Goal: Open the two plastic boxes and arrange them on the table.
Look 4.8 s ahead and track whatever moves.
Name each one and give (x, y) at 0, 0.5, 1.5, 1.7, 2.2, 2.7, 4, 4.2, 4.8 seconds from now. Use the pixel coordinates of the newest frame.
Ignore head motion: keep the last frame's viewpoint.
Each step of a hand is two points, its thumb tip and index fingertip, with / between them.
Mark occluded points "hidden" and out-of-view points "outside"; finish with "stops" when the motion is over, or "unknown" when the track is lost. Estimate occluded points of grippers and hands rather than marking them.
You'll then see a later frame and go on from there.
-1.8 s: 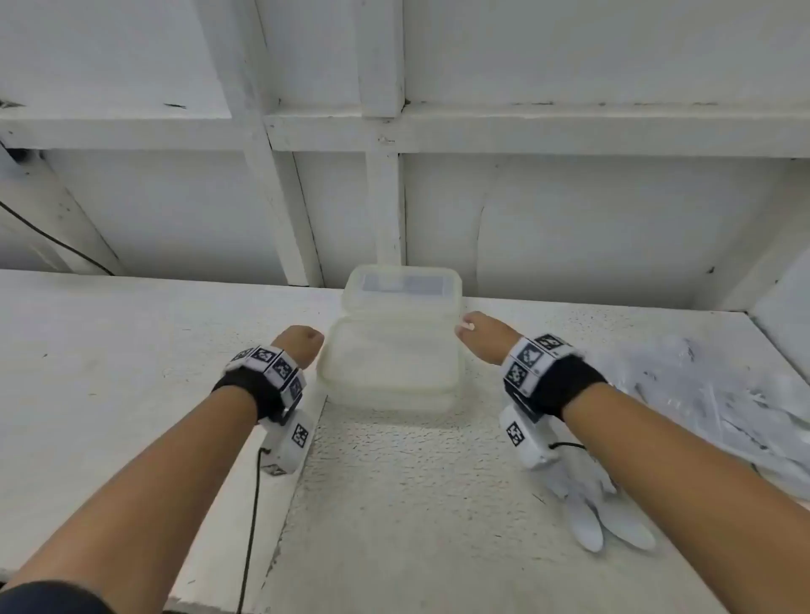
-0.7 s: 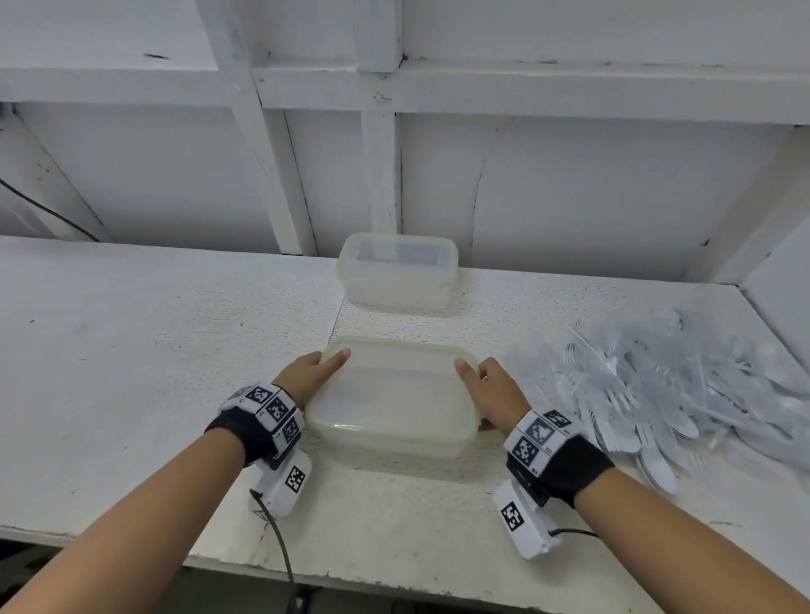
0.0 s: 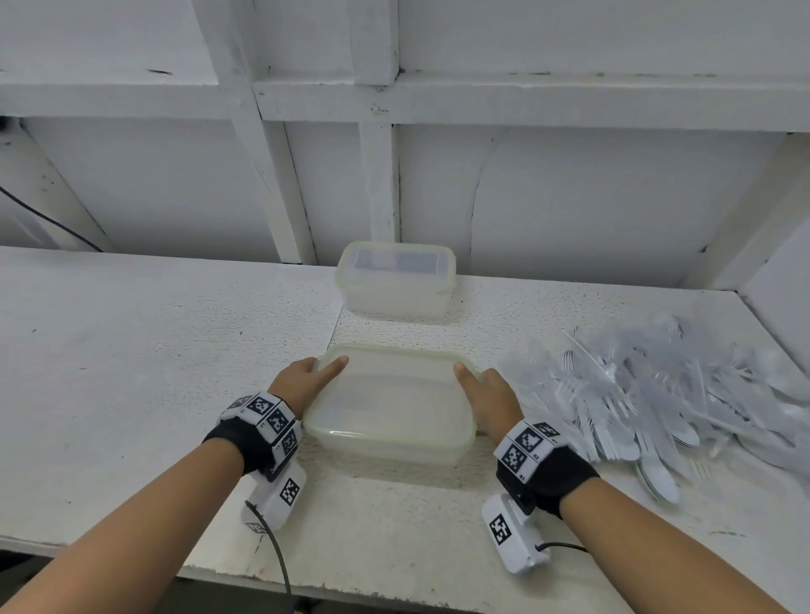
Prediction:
large clear plastic box: (391, 413) (400, 401) (399, 403) (400, 403) (406, 415) (379, 382) (393, 388) (393, 389) (394, 400)
large green-rimmed clear lid: (391, 396) (400, 386) (398, 388) (399, 388) (400, 328) (457, 335) (393, 402) (393, 403) (395, 410)
left hand: (347, 356)/(330, 380) (322, 346)/(318, 377) (353, 379)/(350, 383) (354, 381)/(348, 387) (361, 280)/(368, 311) (323, 363)/(322, 345) (325, 348)/(335, 367) (318, 372)/(325, 387) (324, 248)/(323, 257)
right hand: (455, 363)/(468, 384) (463, 384)/(465, 406) (437, 334)/(448, 349) (432, 337)/(445, 348) (432, 359)/(420, 326) (498, 334)/(494, 308) (454, 391)/(458, 389) (461, 371)/(460, 386) (474, 253)/(473, 261)

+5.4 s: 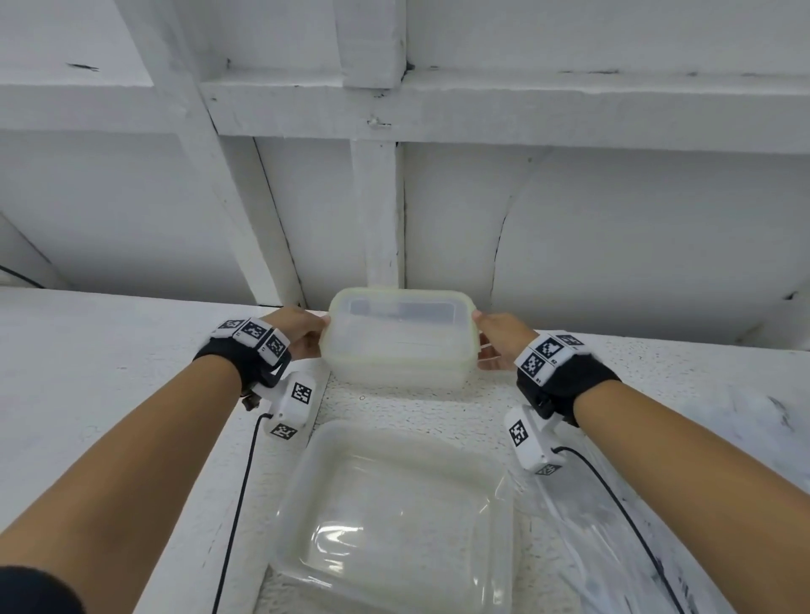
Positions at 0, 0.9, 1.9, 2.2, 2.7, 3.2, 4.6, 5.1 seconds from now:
small clear plastic box: (400, 347) (394, 349) (384, 358) (388, 357) (384, 360) (372, 366) (420, 353) (434, 358)
small green-rimmed clear lid: (400, 327) (395, 329) (383, 342) (385, 343) (382, 345) (366, 338) (434, 379) (432, 374)
left hand: (328, 325)/(333, 330) (329, 328)/(324, 371) (328, 350)/(319, 367) (330, 349)/(320, 370) (328, 351)/(318, 371) (327, 330)/(316, 352) (342, 318)/(339, 317) (365, 320)/(363, 331)
right hand: (472, 311)/(466, 331) (466, 325)/(466, 337) (446, 359)/(449, 370) (428, 303)/(438, 332) (408, 311)/(428, 327) (383, 367)/(384, 325) (533, 331)/(518, 349) (494, 369)/(497, 386)

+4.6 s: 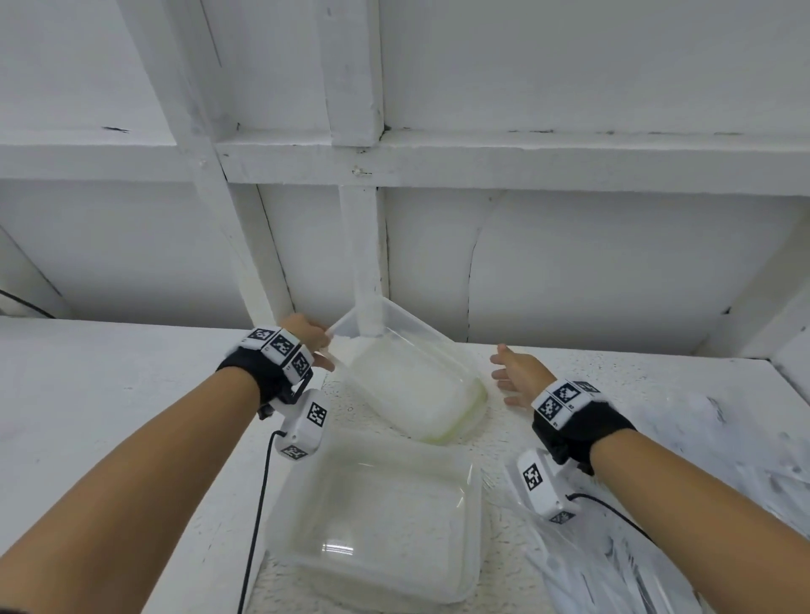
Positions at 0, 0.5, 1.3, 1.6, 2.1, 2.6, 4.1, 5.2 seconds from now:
large clear plastic box: (377, 514) (377, 514) (377, 514) (377, 514) (377, 514) (374, 499) (363, 467) (363, 467)
large green-rimmed clear lid: (380, 528) (380, 528) (380, 528) (380, 528) (380, 528) (374, 515) (363, 487) (363, 487)
small clear plastic box: (402, 367) (414, 371) (376, 364) (375, 358) stops
small green-rimmed clear lid: (415, 390) (413, 386) (376, 378) stops
left hand: (332, 337)/(329, 336) (353, 339)/(351, 348) (312, 361)/(309, 366) (313, 348)/(308, 355) (291, 388)/(293, 402) (300, 458)/(304, 471) (281, 356)/(281, 369) (283, 377)/(287, 391)
right hand: (500, 344)/(489, 361) (467, 378)/(472, 395) (435, 344)/(440, 364) (433, 337)/(442, 359) (475, 411)/(477, 424) (462, 493)/(458, 502) (441, 356)/(452, 369) (439, 370)/(444, 383)

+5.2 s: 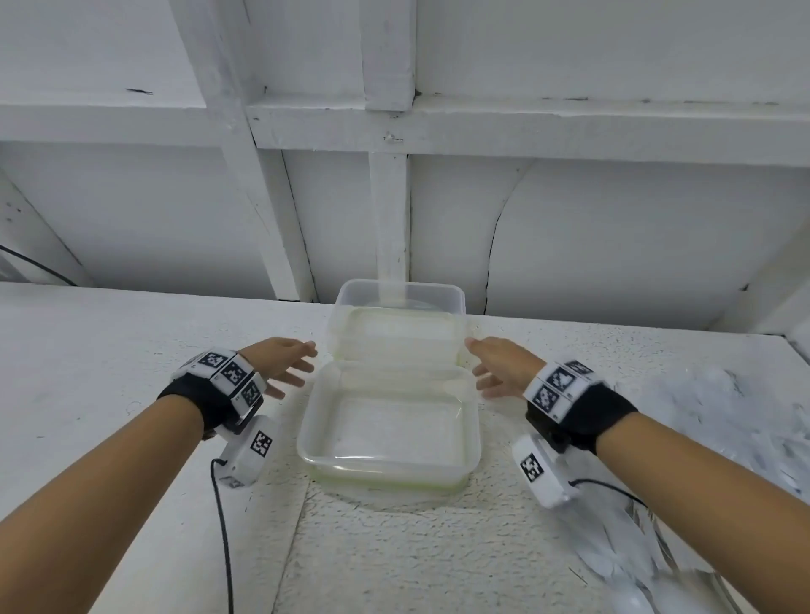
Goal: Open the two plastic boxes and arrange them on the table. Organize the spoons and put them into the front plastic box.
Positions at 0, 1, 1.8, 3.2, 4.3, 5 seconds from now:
bunch of white plastic spoons: hidden hidden hidden (594, 524) (496, 472) (480, 472)
white plastic spoon: hidden hidden hidden hidden outside (599, 591)
left hand: (313, 343)/(315, 358) (517, 402)/(528, 396) (613, 521)/(612, 516) (614, 582)/(578, 525) (519, 476)/(510, 494) (507, 486)/(497, 486)
right hand: (466, 338)/(468, 352) (652, 456)/(626, 441) outside (678, 518)/(662, 518) (666, 613)/(642, 604) (654, 571)/(611, 539)

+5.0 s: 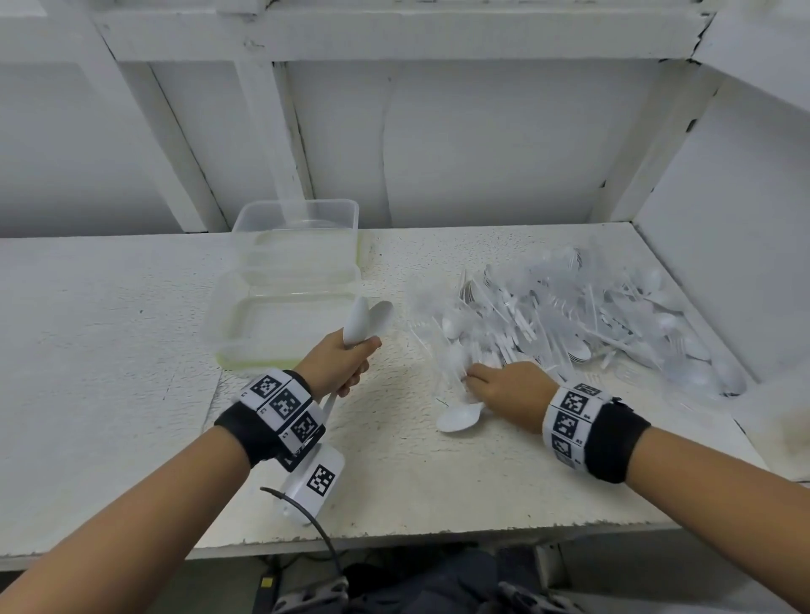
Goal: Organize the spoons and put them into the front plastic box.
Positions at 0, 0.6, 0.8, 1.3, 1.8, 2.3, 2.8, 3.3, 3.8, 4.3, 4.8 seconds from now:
bunch of white plastic spoons: (358, 334) (361, 335) (360, 335) (407, 331) (485, 377) (375, 291) (392, 295) (395, 312) (401, 316) (414, 319) (403, 321)
white plastic spoon: (463, 415) (447, 391) (453, 386) (525, 235) (537, 301) (520, 376) (547, 232) (444, 257) (460, 258) (483, 235) (461, 236)
left hand: (378, 339)/(375, 346) (380, 344)/(377, 352) (377, 342)/(375, 350) (422, 346)/(408, 357) (484, 381)/(472, 380) (382, 267)/(398, 277) (407, 270)/(420, 289) (406, 280)/(434, 301) (411, 296)/(434, 313) (424, 305)/(444, 316) (426, 308)/(428, 334)
right hand: (501, 393)/(474, 379) (472, 367)/(444, 348) (472, 372)/(440, 365) (505, 239)/(491, 241) (529, 314)/(515, 302) (548, 374)/(541, 375) (531, 248)/(514, 254) (433, 266)/(426, 276) (436, 286)/(434, 295) (437, 258)/(444, 275) (417, 253)/(426, 273)

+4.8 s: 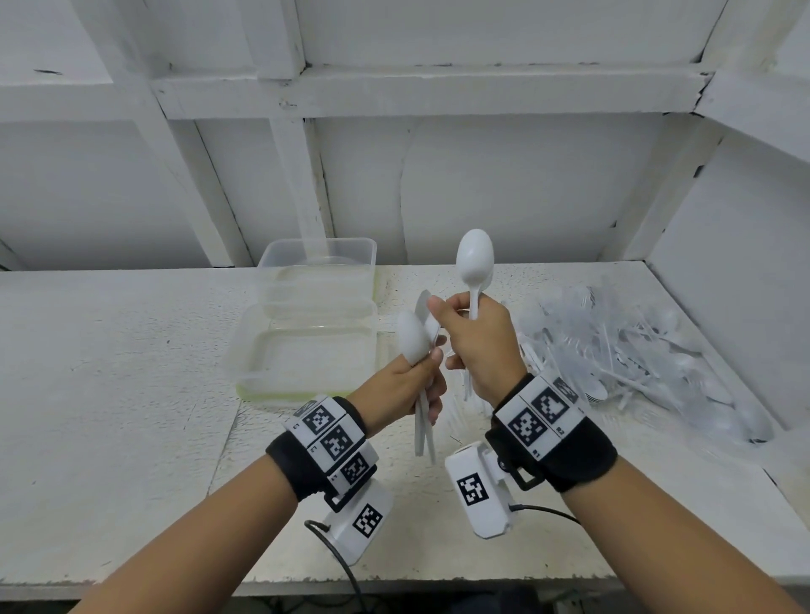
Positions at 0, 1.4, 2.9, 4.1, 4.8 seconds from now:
white plastic spoon: (475, 279) (460, 288) (465, 289) (432, 329) hidden
left hand: (441, 345)/(443, 372) (408, 334)/(426, 344) (425, 343)/(438, 357) (427, 338)/(445, 347) (425, 345)/(441, 355)
right hand: (433, 293)/(442, 313) (438, 308)/(439, 309) (450, 297)/(458, 292) (431, 331)/(431, 336) (429, 331)/(414, 320)

